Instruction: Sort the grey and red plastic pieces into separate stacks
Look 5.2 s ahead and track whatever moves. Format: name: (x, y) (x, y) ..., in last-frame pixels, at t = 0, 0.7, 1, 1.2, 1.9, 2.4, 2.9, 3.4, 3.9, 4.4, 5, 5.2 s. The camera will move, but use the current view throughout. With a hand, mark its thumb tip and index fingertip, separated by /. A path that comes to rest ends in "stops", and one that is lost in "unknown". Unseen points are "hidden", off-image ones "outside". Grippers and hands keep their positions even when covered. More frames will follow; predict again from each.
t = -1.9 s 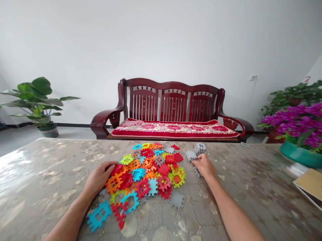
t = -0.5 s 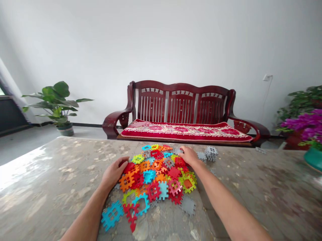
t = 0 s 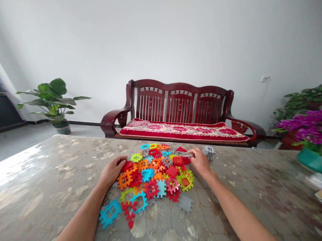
solid grey square piece: (188, 155) (190, 164) (192, 166) (195, 160) (196, 156) (196, 155) (199, 156) stops
left hand: (125, 161)/(127, 159) (125, 161)/(128, 160) (125, 161)/(128, 160) (125, 161)/(128, 160) (126, 161)/(128, 161) (126, 162)/(128, 160) (127, 162)/(129, 160) (129, 161)/(131, 159) (124, 157)/(128, 154) (120, 159)/(123, 156) (130, 160)/(131, 160) (138, 172)/(139, 162)
right hand: (193, 158)/(187, 154) (191, 169)/(186, 158) (190, 171)/(187, 159) (193, 165)/(192, 152) (198, 162)/(191, 148) (196, 160)/(189, 151) (179, 162)/(177, 158) (187, 166)/(184, 161) (187, 170)/(185, 164) (184, 172)/(183, 164) (186, 169)/(185, 163) (181, 174)/(181, 163)

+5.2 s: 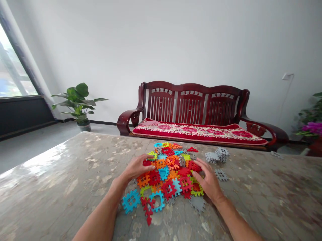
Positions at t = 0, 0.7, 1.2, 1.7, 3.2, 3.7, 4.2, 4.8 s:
grey window piece: (221, 175) (221, 175) (221, 175) (221, 175) (219, 172) (216, 171) (218, 169) (210, 173)
red window piece: (185, 183) (189, 177) (196, 167) (199, 165) (195, 175) stops
left hand: (154, 167)/(154, 159) (146, 172)/(153, 164) (147, 159)/(149, 155) (172, 186)/(175, 165) (144, 156)/(144, 152) stops
right hand: (194, 172)/(193, 162) (185, 182)/(184, 167) (194, 166)/(197, 152) (201, 164)/(200, 157) (219, 172)/(219, 165) (214, 172)/(215, 162) (216, 168)/(219, 160) (221, 162)/(218, 158)

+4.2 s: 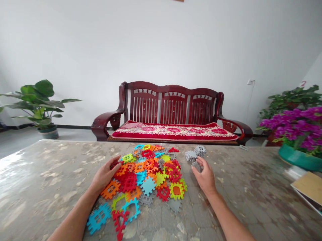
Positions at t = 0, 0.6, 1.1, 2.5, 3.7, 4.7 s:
grey window piece: (196, 167) (189, 171) stops
red window piece: (175, 175) (175, 175) (175, 175) (175, 175) (202, 171) (205, 166)
right hand: (194, 166)/(197, 158) (199, 159)/(197, 156) (198, 158)/(195, 156) (174, 175)/(174, 164) (205, 166)/(200, 160) (205, 169)/(207, 161)

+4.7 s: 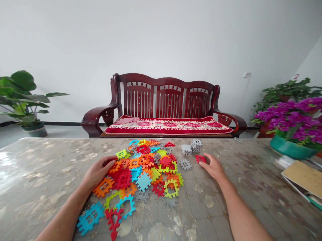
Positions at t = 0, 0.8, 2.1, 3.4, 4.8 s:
red window piece: hidden (173, 159) (173, 159) (179, 155) (199, 155)
right hand: (201, 162)/(203, 154) (201, 159)/(201, 153) (179, 163)/(172, 152) (183, 159)/(179, 149) (202, 159)/(203, 150)

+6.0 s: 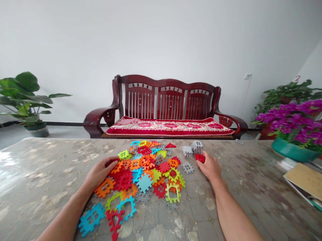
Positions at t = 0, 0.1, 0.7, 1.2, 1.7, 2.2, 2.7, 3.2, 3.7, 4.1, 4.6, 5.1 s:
right hand: (199, 160)/(203, 151) (200, 160)/(202, 152) (200, 162)/(200, 153) (200, 161)/(200, 153) (182, 164)/(178, 159) (184, 164)/(177, 158) (188, 164)/(181, 158) (181, 164)/(175, 158) (177, 163)/(170, 154) (178, 165)/(173, 154) (181, 167)/(177, 156) (182, 164)/(177, 158)

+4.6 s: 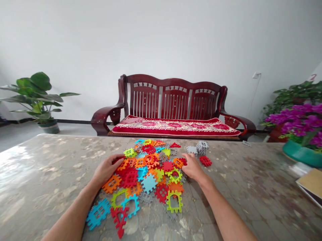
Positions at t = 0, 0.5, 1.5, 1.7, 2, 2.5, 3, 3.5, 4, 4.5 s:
solid red square piece: (184, 161) (185, 159) (191, 163) (195, 164) (195, 166) (195, 166) (194, 163) stops
right hand: (186, 167)/(181, 156) (186, 165)/(181, 158) (197, 164)/(187, 157) (201, 164)/(193, 156) (205, 164)/(197, 157) (199, 168)/(194, 159) (194, 168)/(193, 165) (207, 166)/(206, 155) (206, 162)/(207, 154) (198, 165)/(195, 160)

